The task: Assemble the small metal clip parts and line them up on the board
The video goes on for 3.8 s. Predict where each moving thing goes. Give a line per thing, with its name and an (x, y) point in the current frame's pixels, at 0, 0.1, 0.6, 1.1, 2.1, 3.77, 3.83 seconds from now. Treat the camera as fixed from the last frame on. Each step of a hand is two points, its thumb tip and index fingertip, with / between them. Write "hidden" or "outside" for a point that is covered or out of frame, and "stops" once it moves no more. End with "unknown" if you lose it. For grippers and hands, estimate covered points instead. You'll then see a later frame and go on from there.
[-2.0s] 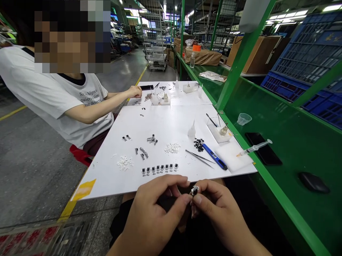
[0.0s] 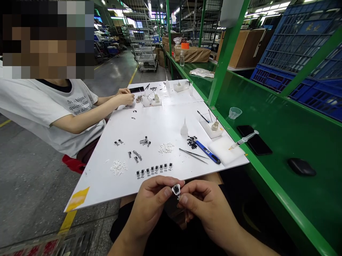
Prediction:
small metal clip with black and white inserts: (176, 191) (176, 191) (177, 192) (176, 194) (178, 188) (157, 176) (151, 178)
left hand: (171, 189)/(172, 185) (172, 189)/(172, 186) (173, 192)/(173, 187) (173, 194)/(171, 190) (174, 198)/(175, 176) (163, 181)/(157, 171) (157, 182)/(153, 172)

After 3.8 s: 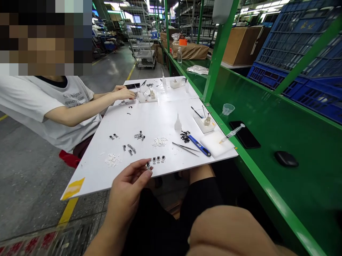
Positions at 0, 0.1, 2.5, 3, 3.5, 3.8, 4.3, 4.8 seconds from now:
small metal clip with black and white inserts: (148, 166) (143, 168) (145, 153) stops
small metal clip with black insert: hidden hidden (32, 191) (78, 163) (91, 155) (120, 156) (112, 155) (113, 156)
left hand: (151, 168)/(148, 161) (147, 170)/(143, 162) (17, 200)/(50, 177) (68, 167)/(88, 156) (84, 159)/(100, 151) (120, 160)/(122, 152) (105, 158)/(117, 151) (108, 160)/(117, 152)

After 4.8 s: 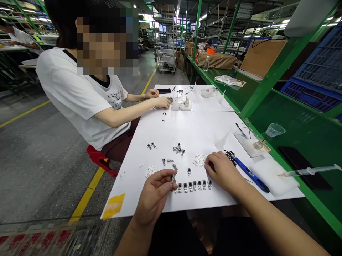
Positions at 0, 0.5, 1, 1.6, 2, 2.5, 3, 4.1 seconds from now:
small metal clip with black insert: (173, 178) (173, 178) (174, 178) (175, 178) (205, 196) outside (287, 253) (282, 247)
tiny white plastic insert: hidden hidden hidden (221, 162) (252, 194) (308, 254) (315, 251) outside
left hand: (171, 184)/(174, 172) (171, 183)/(175, 172) (172, 182)/(175, 172) (175, 183)/(175, 172) (208, 203)/(204, 188) outside/(304, 255) outside/(297, 247) (290, 255)/(275, 230)
right hand: (208, 164)/(207, 168) (210, 164)/(209, 169) (214, 164)/(212, 168) (223, 163)/(221, 161) (256, 198)/(247, 190) (305, 255)/(301, 245) (316, 249)/(303, 245) outside/(314, 253)

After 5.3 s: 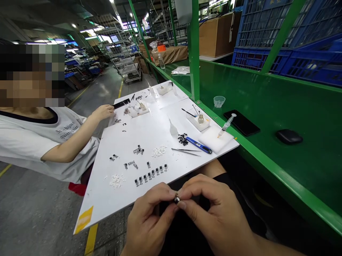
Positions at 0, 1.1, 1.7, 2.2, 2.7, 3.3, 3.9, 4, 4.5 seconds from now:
small metal clip with black insert: (176, 200) (183, 197) (183, 196) (183, 194) (183, 186) (183, 183) stops
tiny white plastic insert: (178, 199) (185, 196) (184, 195) (183, 192) (183, 183) stops
left hand: (174, 203)/(174, 197) (176, 202)/(184, 195) (178, 201)/(183, 193) (178, 198)/(184, 193) (182, 191)/(179, 183) (182, 190)/(179, 181) (178, 188)/(179, 180) (177, 186)/(181, 180) (177, 182)/(179, 194)
right hand: (179, 202)/(174, 203) (189, 197)/(183, 201) (191, 196)/(182, 198) (191, 193)/(182, 195) (190, 187)/(179, 183) (190, 185)/(180, 180) (190, 184)/(177, 182) (190, 184)/(178, 182) (187, 179)/(184, 182)

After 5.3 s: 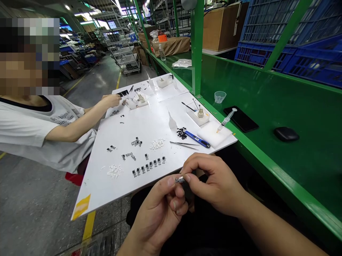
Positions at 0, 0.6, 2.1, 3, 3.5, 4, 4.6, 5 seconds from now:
small metal clip with black insert: (180, 180) (182, 184) (180, 179) (181, 177) (181, 177) (181, 177) (180, 174) (176, 170)
tiny white plastic insert: (181, 178) hidden hidden hidden hidden hidden hidden (177, 167)
left hand: (179, 180)/(179, 185) (182, 182)/(181, 185) (175, 177)/(174, 191) (177, 175)/(173, 194) (177, 174)/(176, 188) (178, 175)/(176, 190) (176, 173)/(174, 189) (171, 173)/(172, 180)
right hand: (186, 177)/(183, 183) (189, 181)/(182, 185) (184, 183)/(181, 179) (187, 181)/(181, 179) (186, 180)/(182, 179) (187, 178)/(181, 177) (186, 178)/(182, 175) (190, 177)/(186, 169)

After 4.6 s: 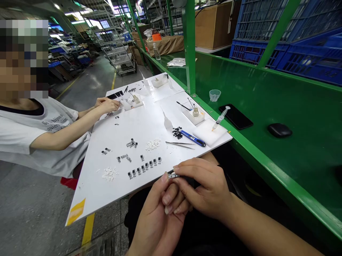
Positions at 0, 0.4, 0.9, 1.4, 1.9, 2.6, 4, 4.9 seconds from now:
small metal clip with black insert: (173, 175) (169, 171) (171, 179) (168, 179) (172, 180) (178, 182) (178, 172) (175, 173)
tiny white plastic insert: hidden (170, 168) (170, 175) (168, 175) (173, 176) hidden hidden hidden
left hand: (169, 174)/(167, 190) (164, 174)/(165, 181) (169, 186)/(168, 174) (169, 184)/(167, 175) (173, 187)/(169, 172) (180, 187)/(172, 172) (111, 180)/(115, 176) (113, 176)/(119, 174)
right hand: (179, 178)/(174, 175) (183, 177)/(178, 170) (175, 177)/(171, 175) (171, 181)/(169, 171) (173, 182)/(169, 169) (183, 185)/(176, 176) (177, 173)/(176, 166) (173, 173)/(173, 165)

